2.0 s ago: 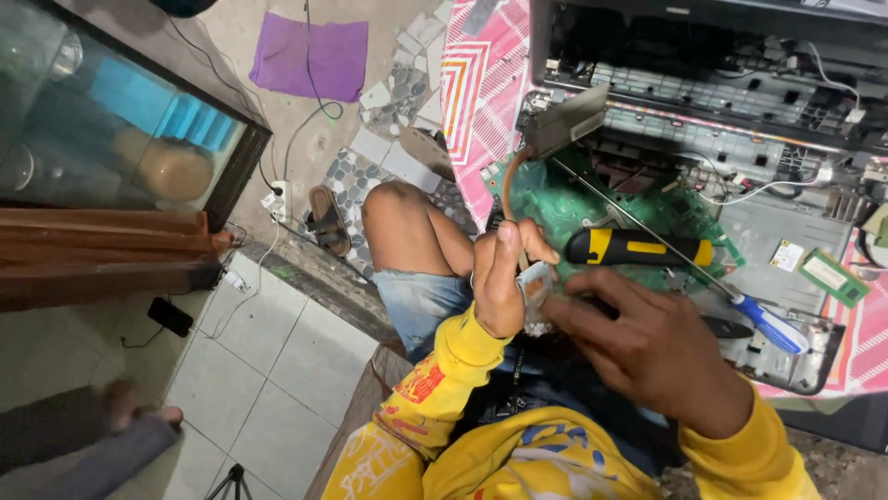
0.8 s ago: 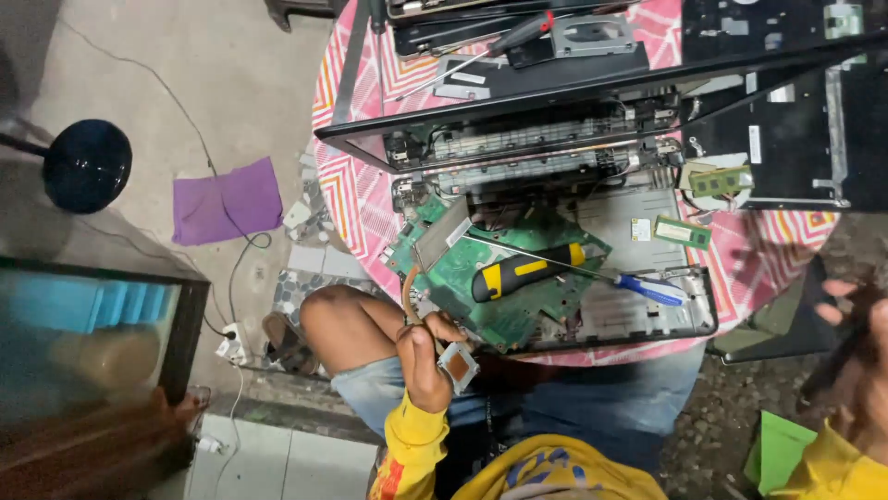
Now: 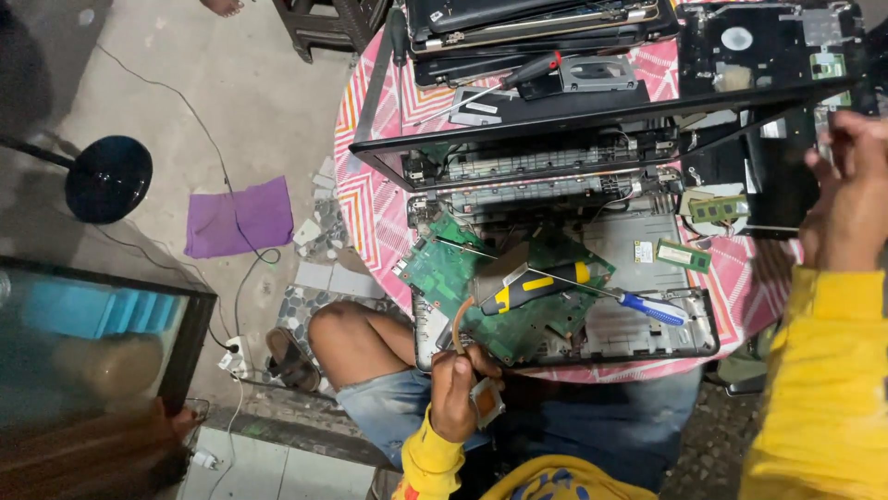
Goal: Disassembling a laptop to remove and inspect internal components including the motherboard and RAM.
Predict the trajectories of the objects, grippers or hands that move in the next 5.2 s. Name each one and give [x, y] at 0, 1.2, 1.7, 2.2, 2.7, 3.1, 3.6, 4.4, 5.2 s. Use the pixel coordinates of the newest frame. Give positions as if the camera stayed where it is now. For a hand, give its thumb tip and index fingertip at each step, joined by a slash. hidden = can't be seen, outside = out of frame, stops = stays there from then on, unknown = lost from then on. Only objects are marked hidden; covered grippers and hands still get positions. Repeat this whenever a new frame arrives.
laptop heatsink with copper pipe: [469, 301] [565, 252] [567, 250] [575, 265] [468, 251] [447, 252] [449, 248] [483, 264] [464, 290]
long blue-handled screwdriver: [572, 282] [572, 282] [572, 282] [572, 282] [572, 282] [572, 282] [572, 282] [582, 297] [436, 324]
left hand: [464, 357]/[496, 381] [480, 337]/[530, 332] [531, 365]/[537, 332] [535, 362]/[539, 349] [463, 345]/[470, 337] [447, 345]/[454, 337] [448, 342]/[456, 336] [467, 339]/[475, 337] [476, 354]/[484, 346]
right hand: [862, 136]/[843, 132] [652, 261]/[653, 244] [652, 257]/[654, 244] [671, 271]/[669, 251] [572, 315]/[569, 270] [548, 319]/[538, 290] [553, 316]/[545, 295] [627, 322]/[626, 306] [556, 323]/[564, 325]

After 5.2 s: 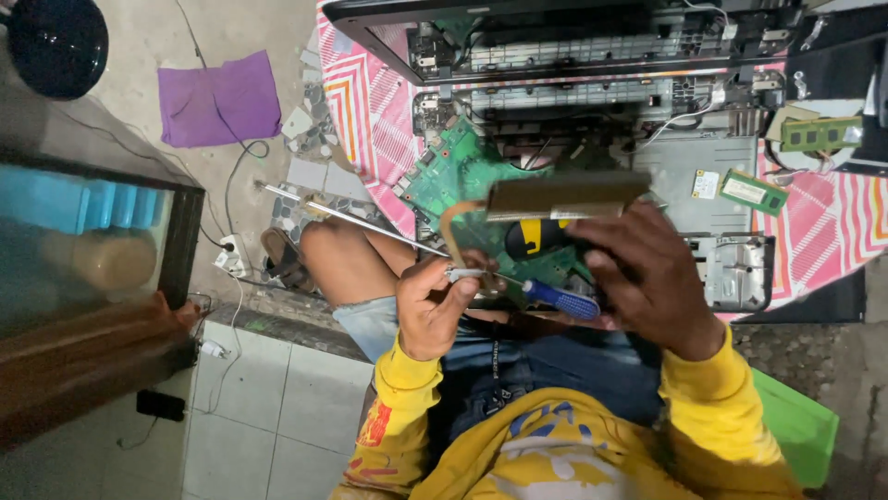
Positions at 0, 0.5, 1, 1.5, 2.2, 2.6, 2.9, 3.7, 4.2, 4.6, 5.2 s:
laptop heatsink with copper pipe: [469, 207] [451, 204] [457, 211] [468, 210] [478, 172] [523, 175] [571, 337] [564, 295] stops
long blue-handled screwdriver: [433, 251] [421, 252] [423, 254] [426, 258] [426, 250] [462, 236] [562, 201] [575, 196] [577, 191] [569, 198] [559, 189]
black and yellow utility knife: [548, 232] [577, 222] [751, 214] outside [879, 76] stops
small crumpled yellowish plastic wrapper: [314, 204] [301, 198] [319, 207] [320, 209] [323, 188] [333, 182] [445, 144] hidden hidden hidden hidden
left hand: [480, 286]/[491, 275] [473, 292]/[484, 279] [470, 289]/[478, 274] [476, 296]/[481, 279] [476, 289]/[486, 267] [504, 285]/[514, 262] [473, 289]/[501, 272] [487, 248]/[506, 226] [489, 259]/[506, 223] [489, 259]/[507, 224] [477, 255]/[489, 239]
right hand: [582, 252]/[590, 253] [589, 227]/[591, 207] [752, 248]/[779, 201] outside [782, 212]/[780, 188] [575, 297]/[569, 273] [658, 270]/[653, 244] [653, 241]/[654, 223] [654, 237]/[656, 213] [655, 238]/[658, 212] [663, 229]/[661, 218]

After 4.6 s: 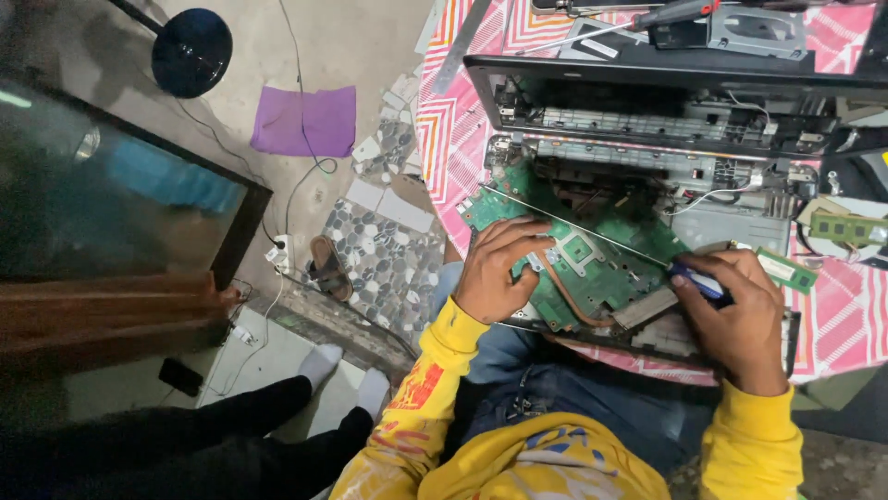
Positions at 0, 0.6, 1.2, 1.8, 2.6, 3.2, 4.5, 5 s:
laptop heatsink with copper pipe: [594, 322] [595, 321] [589, 216] [607, 228] stops
long blue-handled screwdriver: [605, 239] [597, 230] [608, 258] [621, 295] [623, 318] [729, 337] outside [760, 436]
small crumpled yellowish plastic wrapper: hidden hidden [517, 205] [525, 233] [532, 240] [533, 213] hidden [616, 210]
left hand: [528, 274]/[550, 245] [520, 264]/[533, 252] [523, 248]/[527, 229] [529, 248]/[533, 230] [537, 259]/[539, 252] [538, 218]/[538, 206] [572, 194]/[593, 179] [605, 210]/[606, 187]
right hand: [678, 284]/[683, 262] [686, 277]/[686, 268] [724, 320]/[716, 309] [720, 360]/[710, 350] [696, 393]/[707, 371] [752, 403]/[779, 408] [803, 410]/[781, 414] [768, 431]/[746, 426]

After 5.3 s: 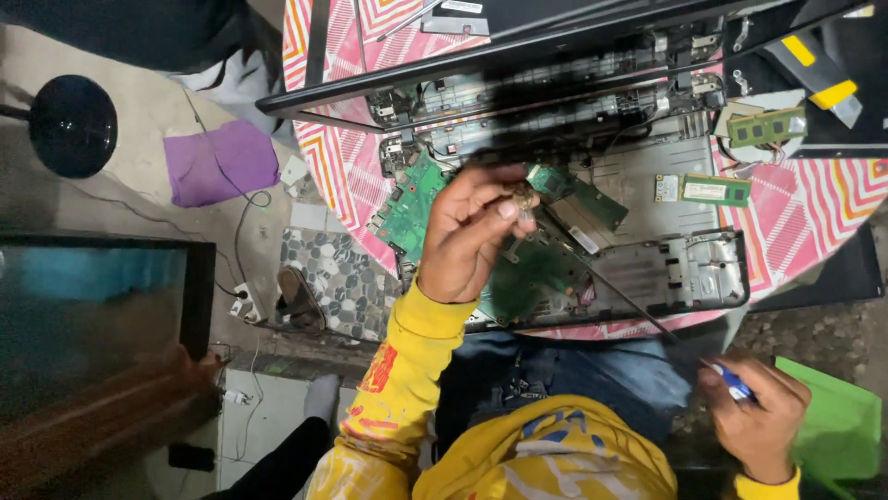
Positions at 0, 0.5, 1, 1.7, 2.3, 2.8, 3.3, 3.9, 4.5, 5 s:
long blue-handled screwdriver: [641, 311] [623, 291] [604, 292] [597, 293] [588, 290] [653, 278] [687, 201] [640, 167] [582, 150] [585, 143]
small crumpled yellowish plastic wrapper: [524, 201] [459, 203] [447, 215] [426, 217] [418, 221] [426, 213] [532, 259] [525, 259] stops
left hand: [508, 211]/[517, 173] [455, 216]/[439, 196] [432, 216]/[429, 187] [409, 220]/[403, 210] [404, 224]/[393, 228] [423, 226]/[416, 204] [526, 269]/[523, 247] [507, 264]/[512, 246] [524, 267]/[511, 240] [515, 258]/[508, 246]
right hand: [709, 378]/[713, 361] [693, 365]/[699, 351] [673, 353]/[682, 337] [670, 347]/[677, 328] [659, 339]/[659, 319] [686, 356]/[680, 344] [540, 258]/[544, 249] [527, 261]/[532, 254] [534, 249]/[535, 250] [535, 247]/[529, 251]

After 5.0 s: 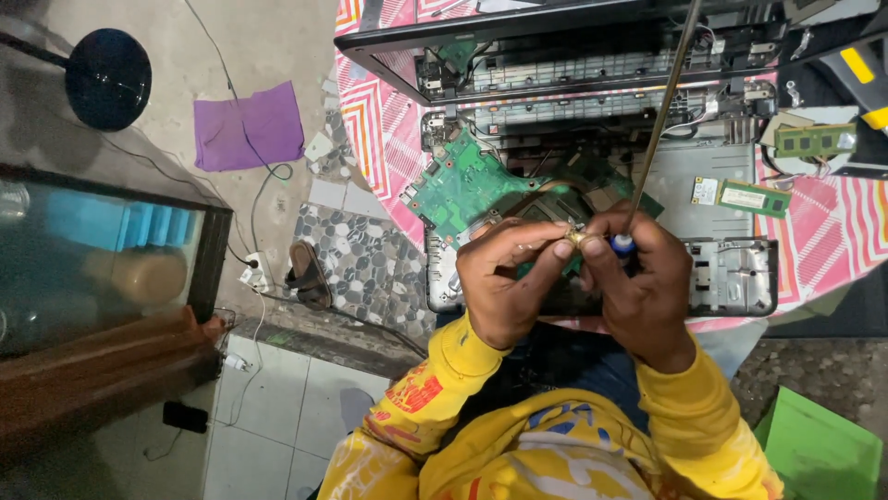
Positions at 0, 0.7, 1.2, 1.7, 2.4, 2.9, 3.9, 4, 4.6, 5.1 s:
long blue-handled screwdriver: [659, 128] [661, 121] [654, 121] [681, 125] [587, 169] [552, 232] [532, 227] [530, 228] [523, 241] [526, 244]
small crumpled yellowish plastic wrapper: [579, 239] [579, 235] [573, 234] [572, 232] [559, 222] [561, 229] [522, 221] [516, 217] [468, 181] [467, 183]
left hand: [568, 242]/[562, 229] [576, 243]/[573, 228] [575, 246]/[562, 223] [571, 243]/[563, 222] [554, 235]/[539, 223] [541, 246]/[535, 227] [515, 231]/[503, 229] [509, 229]/[498, 221] [469, 201]/[470, 177] [460, 200]/[464, 171]
right hand: [590, 232]/[581, 237] [600, 235]/[592, 234] [590, 232]/[584, 232] [596, 232]/[589, 229] [618, 276]/[587, 264] [620, 288]/[588, 279] [575, 314]/[552, 320] [575, 316]/[553, 322] [576, 334]/[556, 332] [582, 335]/[563, 338]

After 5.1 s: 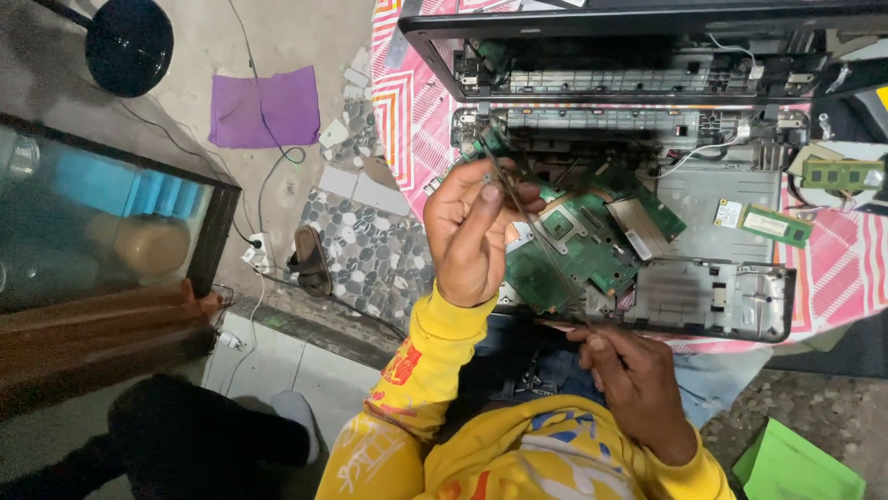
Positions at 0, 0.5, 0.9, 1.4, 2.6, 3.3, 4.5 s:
long blue-handled screwdriver: [544, 247] [543, 250] [552, 267] [557, 286] [555, 296] [557, 274] [562, 251]
small crumpled yellowish plastic wrapper: [502, 178] [501, 183] [506, 184] [508, 204] [531, 199] [506, 187] [521, 171]
left hand: [494, 194]/[500, 166] [498, 195]/[515, 186] [497, 195]/[525, 185] [491, 205]/[523, 202] [518, 199]/[531, 198] [502, 207]/[505, 200] [504, 178]/[512, 168]
right hand: [592, 341]/[573, 342] [592, 338]/[573, 341] [594, 345]/[575, 366] [596, 351]/[588, 383] [576, 356]/[566, 379] [581, 338]/[568, 368] [598, 321]/[581, 345]

